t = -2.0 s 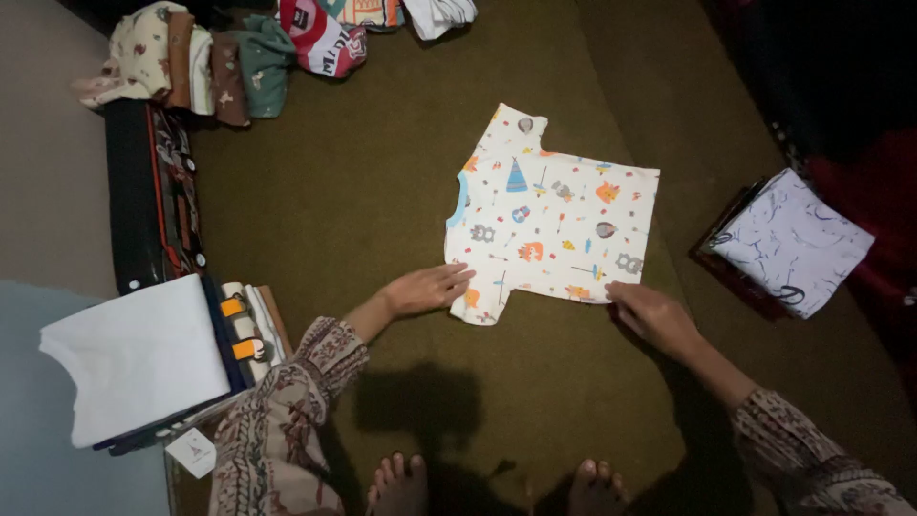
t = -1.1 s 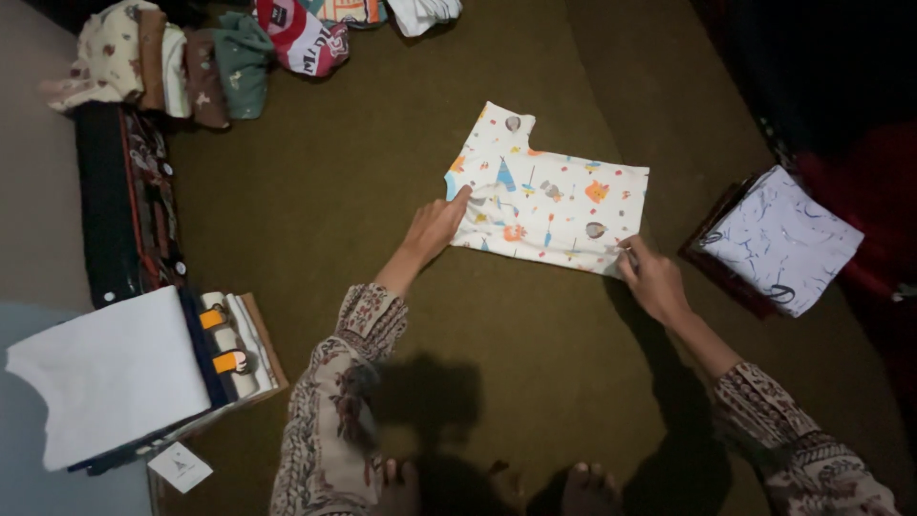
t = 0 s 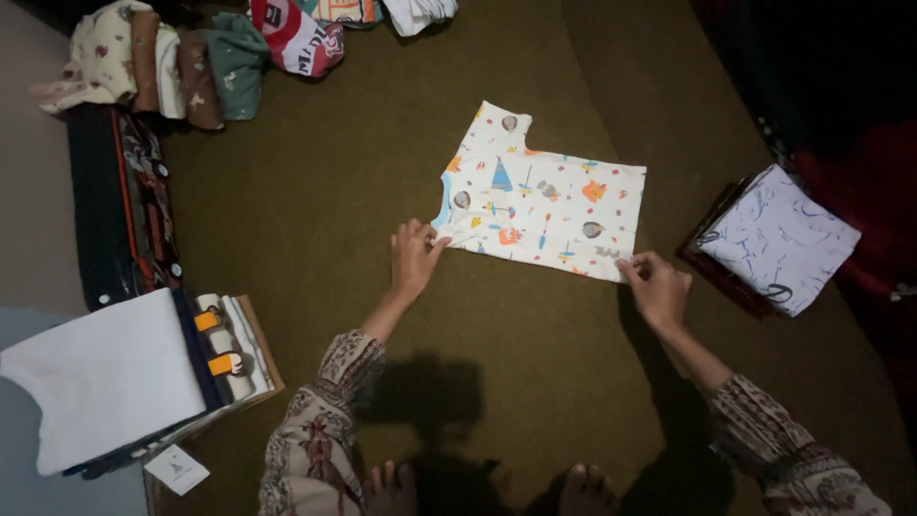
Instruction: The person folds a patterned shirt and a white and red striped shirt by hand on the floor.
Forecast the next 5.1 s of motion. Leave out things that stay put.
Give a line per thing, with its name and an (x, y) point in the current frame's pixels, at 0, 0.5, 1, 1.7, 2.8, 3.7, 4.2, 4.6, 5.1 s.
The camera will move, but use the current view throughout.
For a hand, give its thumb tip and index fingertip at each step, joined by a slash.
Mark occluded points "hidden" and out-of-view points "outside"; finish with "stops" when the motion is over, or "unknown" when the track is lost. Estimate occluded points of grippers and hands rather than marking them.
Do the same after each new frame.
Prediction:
left hand: (448, 242)/(433, 239) (441, 241)/(426, 243) (442, 240)/(430, 241) (437, 242)/(440, 228) (497, 238)/(492, 201) (502, 241)/(481, 198) (504, 219)/(483, 181) (498, 187)/(491, 151) (485, 136)/(461, 112)
right hand: (620, 265)/(632, 269) (621, 263)/(634, 263) (618, 264)/(634, 264) (620, 260)/(639, 250) (578, 255)/(572, 244) (497, 205)/(505, 198) (531, 190)/(532, 173) (599, 171)/(605, 145) (607, 166)/(611, 155)

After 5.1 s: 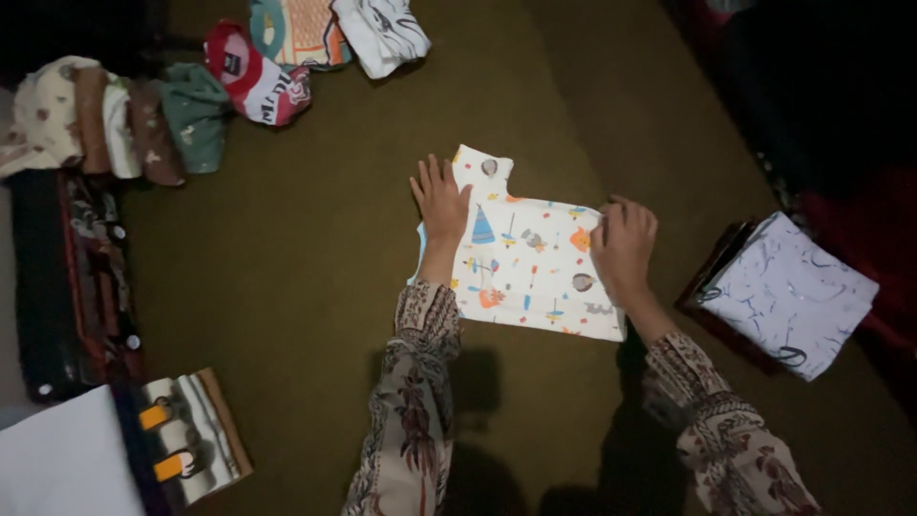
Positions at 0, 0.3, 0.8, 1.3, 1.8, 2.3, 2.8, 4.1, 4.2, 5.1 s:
white patterned shirt with blue collar: (524, 264) (523, 263) (519, 270) (516, 294) (523, 304) (522, 290) stops
left hand: (470, 187)/(444, 163) (468, 183)/(458, 158) (463, 180)/(449, 171) (434, 241)/(425, 229) (417, 302)/(421, 305) (431, 238)/(427, 238) (434, 226)/(429, 228) (495, 276)/(492, 248) (494, 280)/(494, 248) (434, 230)/(428, 235)
right hand: (601, 226)/(605, 215) (599, 225)/(605, 218) (600, 244)/(601, 233) (614, 281)/(612, 268) (626, 299)/(634, 289) (627, 284)/(631, 273) (623, 264)/(633, 261) (630, 264)/(638, 264) (631, 265)/(638, 264) (619, 264)/(632, 267)

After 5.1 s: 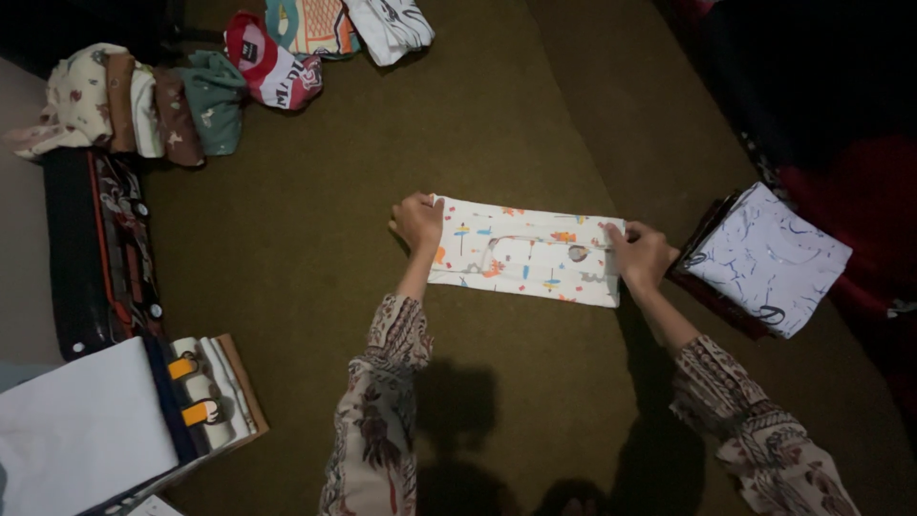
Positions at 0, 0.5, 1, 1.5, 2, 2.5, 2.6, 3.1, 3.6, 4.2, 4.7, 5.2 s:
left hand: (440, 204)/(435, 209) (436, 199)/(433, 201) (440, 203)/(425, 192) (501, 244)/(507, 219) (510, 250)/(515, 217) (491, 238)/(476, 202) (478, 235)/(463, 200) (466, 230)/(442, 193) (419, 209)/(404, 182) (411, 159)/(390, 130) (408, 141)/(382, 111) (409, 135)/(380, 103)
right hand: (611, 229)/(624, 232) (619, 226)/(626, 230) (612, 228)/(639, 216) (551, 249)/(554, 217) (514, 243)/(518, 209) (549, 237)/(563, 206) (557, 239)/(575, 207) (590, 247)/(615, 213) (588, 243)/(614, 210) (508, 200)/(506, 167) (459, 127)/(458, 95) (431, 7)/outside

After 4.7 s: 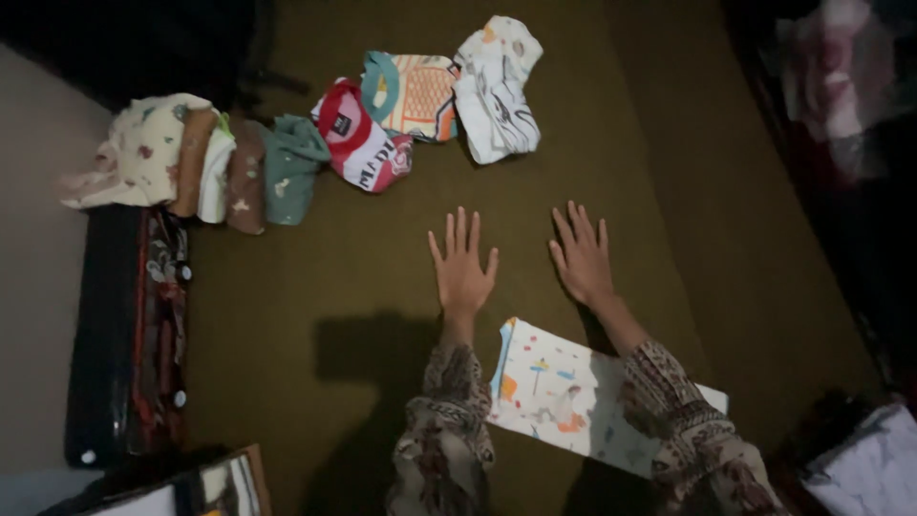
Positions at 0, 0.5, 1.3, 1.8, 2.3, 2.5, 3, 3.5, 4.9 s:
white patterned shorts: (503, 44) (503, 44) (503, 44) (513, 40) (510, 39) (552, 27) (618, 115) (620, 232) (693, 401)
left hand: (494, 250)/(474, 213) (499, 246)/(475, 207) (497, 240)/(469, 198) (497, 236)/(469, 196) (497, 237)/(470, 197) (499, 238)/(472, 199) (508, 242)/(484, 206) (512, 230)/(491, 222) (695, 365)/(652, 336)
right hand: (552, 245)/(558, 210) (546, 108)/(548, 90) (487, 57)/(468, 4) (473, 67)/(472, 44) (521, 35)/(533, 23) outside (657, 68)/(665, 49) (684, 205)/(674, 190) (827, 447)/(854, 464)

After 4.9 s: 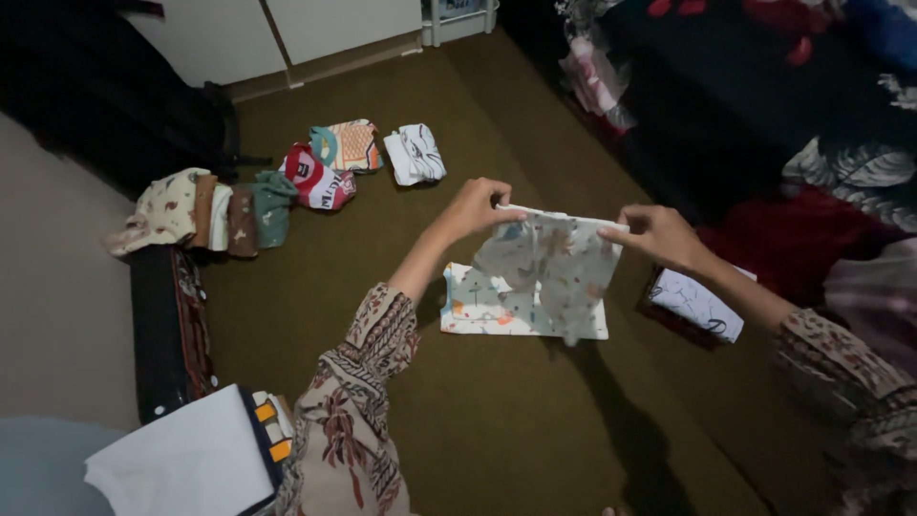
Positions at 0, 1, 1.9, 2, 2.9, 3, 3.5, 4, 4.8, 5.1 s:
white patterned shorts: (553, 264) (557, 266) (558, 265) (557, 265) (557, 267) (555, 267) (549, 263) (550, 250) (554, 239) (552, 237)
left hand: (521, 218)/(494, 212) (551, 220)/(549, 204) (548, 216)/(538, 198) (559, 228)/(553, 202) (559, 237)/(558, 215) (556, 236)/(557, 213) (563, 238)/(560, 211) (569, 221)/(576, 192) (566, 202)/(573, 187) (550, 191)/(552, 176)
right hand: (606, 237)/(629, 245) (594, 252)/(574, 220) (572, 219)/(573, 224) (570, 222)/(568, 220) (578, 238)/(582, 209) (583, 239)/(584, 203) (575, 234)/(576, 212) (564, 254)/(583, 200) (582, 276)/(579, 248) (593, 273)/(590, 264)

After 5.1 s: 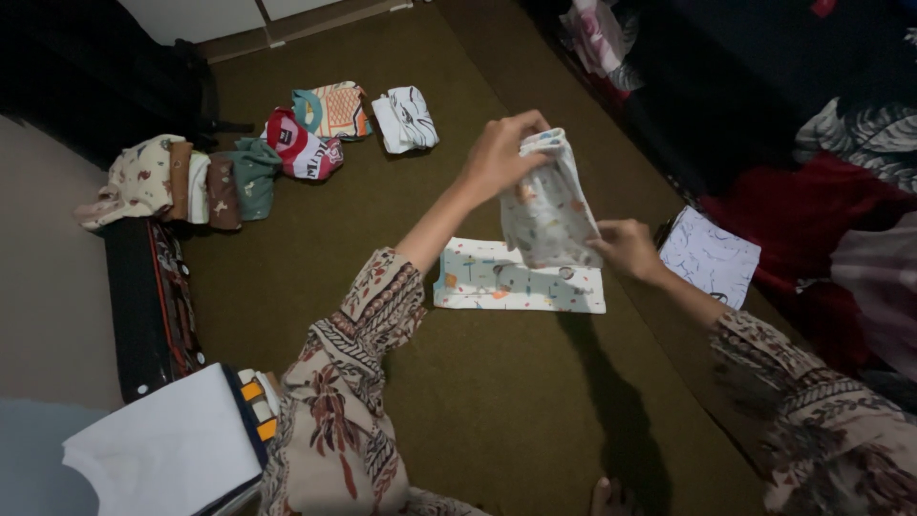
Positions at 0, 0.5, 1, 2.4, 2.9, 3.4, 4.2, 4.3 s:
white patterned shorts: (550, 205) (553, 215) (549, 211) (539, 218) (532, 279) (525, 285) (518, 273) (518, 273)
left hand: (550, 155)/(552, 139) (524, 174)/(521, 155) (560, 176)/(559, 156) (524, 192)/(524, 176) (503, 293)/(512, 273) (505, 332)/(508, 313) (504, 271)/(488, 273) (504, 270)/(488, 272)
right hand: (592, 243)/(588, 233) (610, 238)/(607, 234) (584, 255)/(590, 225) (584, 195)/(584, 186) (565, 297)/(565, 284) (560, 321)/(548, 310) (541, 267)/(554, 267) (541, 266)/(553, 265)

